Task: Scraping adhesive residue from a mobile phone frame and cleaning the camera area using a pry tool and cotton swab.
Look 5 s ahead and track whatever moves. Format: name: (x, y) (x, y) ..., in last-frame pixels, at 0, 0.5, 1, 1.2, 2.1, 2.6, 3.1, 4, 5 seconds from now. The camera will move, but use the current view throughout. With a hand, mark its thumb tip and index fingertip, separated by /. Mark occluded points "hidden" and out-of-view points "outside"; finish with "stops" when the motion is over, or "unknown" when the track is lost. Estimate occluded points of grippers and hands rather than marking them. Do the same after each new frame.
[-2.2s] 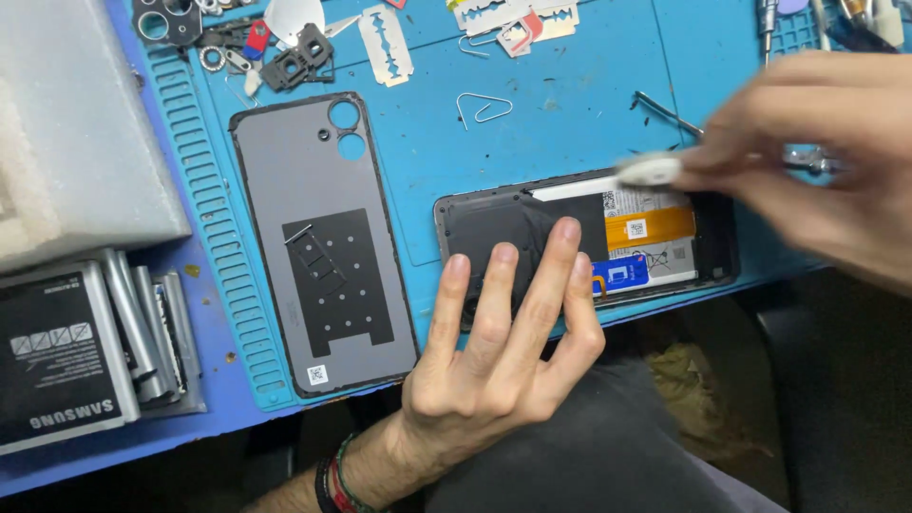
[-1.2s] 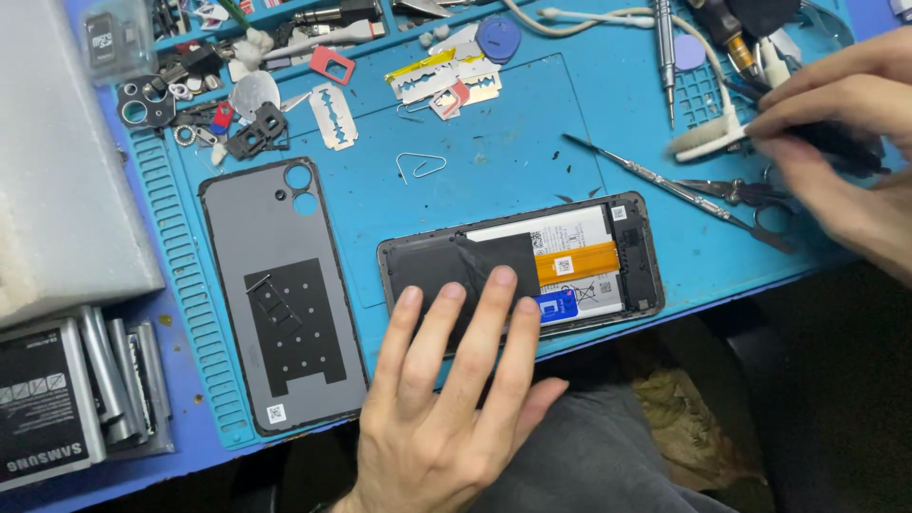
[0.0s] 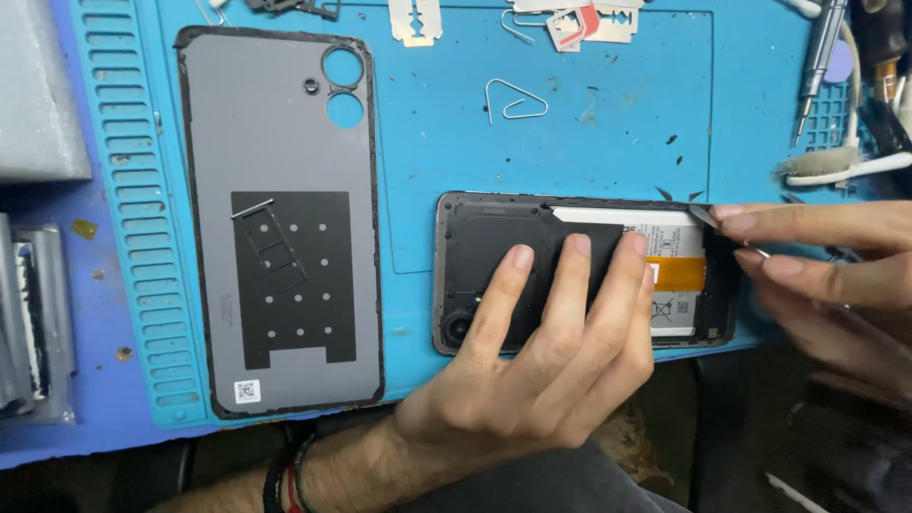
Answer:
opened smartphone without back cover: (587, 274) (590, 278) (578, 276) (581, 281) (559, 273) (582, 277) (574, 278) stops
metal pry tool: (762, 254) (730, 244) (666, 238) (706, 238) (617, 224) (761, 146) (682, 230) (615, 229) (590, 213)
left hand: (643, 304)/(640, 278) (649, 319)/(638, 294) (638, 334)/(624, 298) (640, 315)/(627, 299) (612, 353)/(608, 320) (633, 337)/(621, 298) (632, 339)/(617, 300) (621, 349)/(610, 308) (618, 351)/(602, 323)
right hand: (766, 272)/(734, 228) (756, 271)/(721, 239) (707, 283)/(688, 251) (725, 269)/(714, 254) (663, 296)/(601, 215) (798, 207)/(749, 173) (698, 240)/(655, 220) (670, 272)/(626, 235) (622, 249)/(591, 228)

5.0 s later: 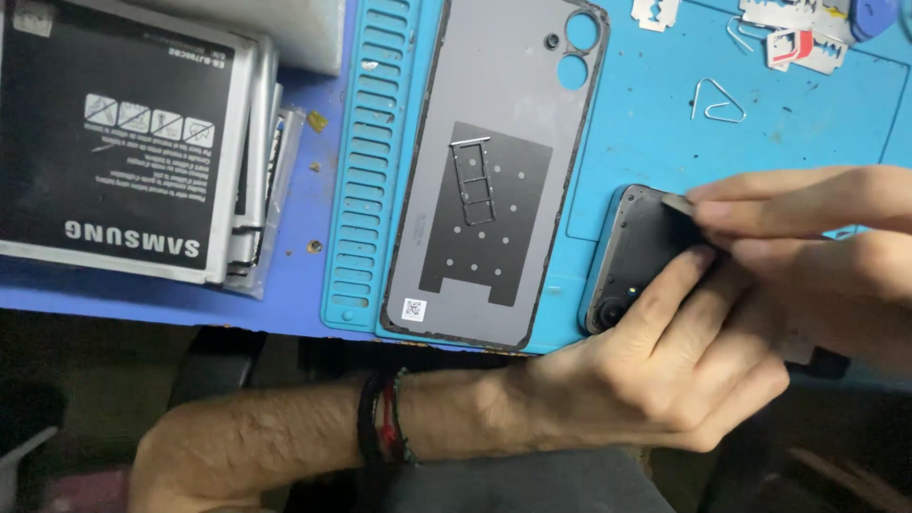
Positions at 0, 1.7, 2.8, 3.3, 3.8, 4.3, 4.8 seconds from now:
opened smartphone without back cover: (727, 282) (841, 311) (749, 295) (745, 332) (768, 393) (783, 384) (756, 373)
metal pry tool: (727, 232) (897, 297) hidden outside outside (864, 365) outside
left hand: (775, 356)/(749, 330) outside/(888, 249) (850, 402)/outside (811, 466)/outside outside/(839, 500) (829, 414)/(834, 379) (797, 415)/(790, 376)
right hand: (750, 272)/(726, 246) (892, 322)/(896, 314) unknown

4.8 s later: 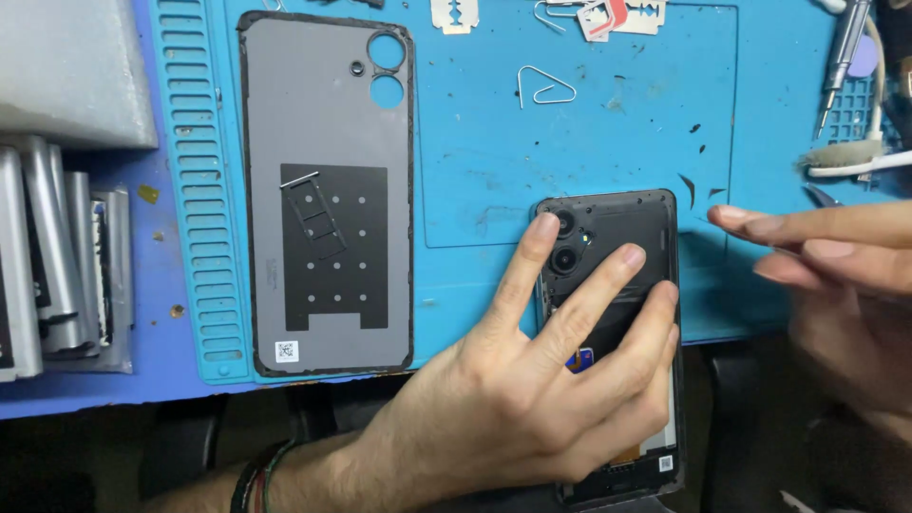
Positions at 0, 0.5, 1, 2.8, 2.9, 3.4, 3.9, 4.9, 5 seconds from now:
opened smartphone without back cover: (610, 349) (587, 337) (579, 325) (570, 338) (573, 342) (573, 345) (566, 344) (561, 352) (562, 351)
metal pry tool: (805, 259) (738, 290) (755, 232) (630, 223) (704, 223) (613, 232) (602, 233) (584, 242) (577, 229)
left hand: (654, 385)/(654, 344) (620, 375)/(620, 368) (619, 380)/(605, 374) (600, 378)/(607, 371) (612, 384)/(610, 379) (605, 382)/(603, 380) (592, 380)/(598, 385) stops
right hand: (785, 279)/(819, 251) (730, 320)/(701, 256) (786, 245)/(742, 216) (664, 305)/(622, 243) (718, 229)/(689, 208) (657, 254)/(583, 222) (647, 260)/(572, 219) (629, 272)/(554, 222) (638, 307)/(574, 238)

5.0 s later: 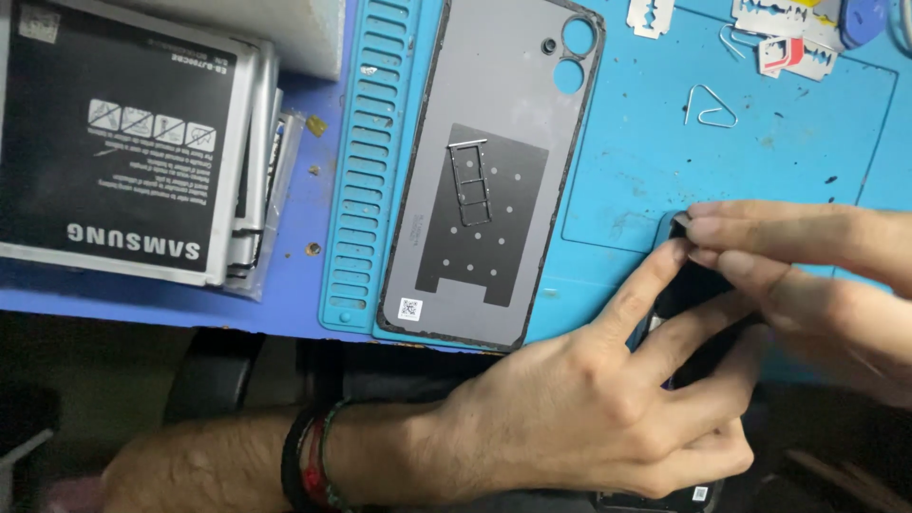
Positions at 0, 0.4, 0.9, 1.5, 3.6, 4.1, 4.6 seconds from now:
opened smartphone without back cover: (690, 365) (695, 363) (693, 360) (690, 369) (716, 398) (708, 387) (703, 382)
small white cleaning brush: outside outside outside outside outside (890, 241) (810, 239)
metal pry tool: (727, 252) (813, 276) (780, 303) (818, 322) (888, 278) stops
left hand: (712, 393)/(702, 401) (730, 413)/(708, 404) (720, 397)/(715, 400) (717, 402)/(709, 402) (763, 419)/(755, 415) (746, 423)/(731, 413) (734, 414)/(718, 416)
right hand: (755, 338)/(714, 260) (838, 307)/(816, 266) (752, 305)/(708, 240) (754, 317)/(752, 279) outside (911, 259)/outside (898, 312)/(830, 237)

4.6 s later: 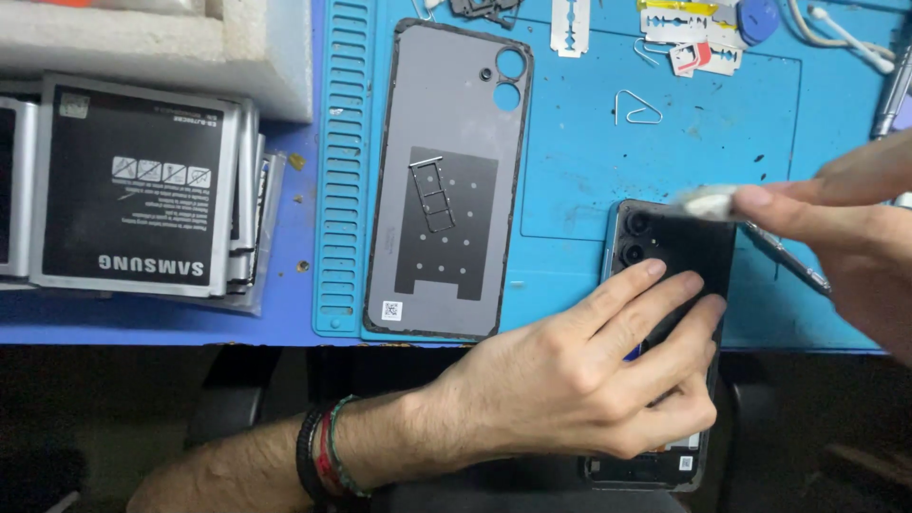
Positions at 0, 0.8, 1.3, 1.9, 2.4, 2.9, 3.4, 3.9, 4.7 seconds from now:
small white cleaning brush: (720, 205) (641, 219) (764, 243) (802, 231) (743, 271) (650, 209) (721, 223) (666, 217) hidden
left hand: (687, 370)/(677, 376) (689, 369)/(682, 371) (716, 363)/(693, 371) (708, 367)/(694, 367) (708, 366)/(691, 364) (694, 374)/(680, 372) (693, 375)/(684, 373) (694, 371)/(685, 371) (703, 379)/(699, 353)
right hand: (817, 262)/(754, 205) (687, 219)/(653, 211) (845, 270)/(778, 229) (814, 309)/(829, 229) (776, 310)/(760, 265) (710, 214)/(669, 204) (764, 241)/(727, 217) (718, 218)/(682, 210) unknown

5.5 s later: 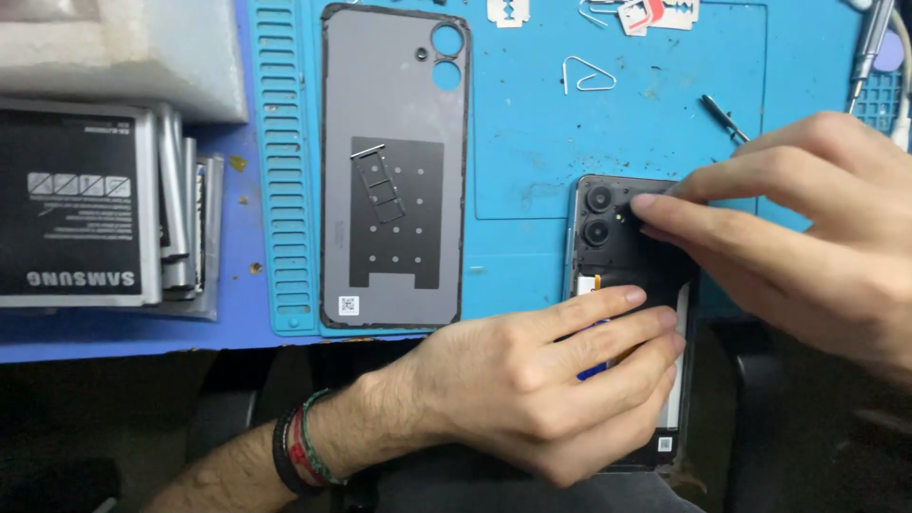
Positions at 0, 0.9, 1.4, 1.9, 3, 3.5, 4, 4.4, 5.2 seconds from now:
opened smartphone without back cover: (628, 323) (607, 320) (611, 321) (625, 328) (726, 362) (694, 292) (699, 279) (738, 288) (714, 274)
metal pry tool: (741, 138) (741, 138) (741, 138) (741, 138) outside outside outside outside outside
left hand: (638, 400)/(665, 371) (627, 402)/(640, 370) (620, 398)/(643, 363) (634, 407)/(665, 374) (691, 440)/(761, 452) (614, 351)/(646, 334) (670, 366)/(721, 307) (765, 322)/(769, 285) (793, 314)/(798, 276)
right hand: (677, 226)/(646, 194) (647, 235)/(644, 226) unknown

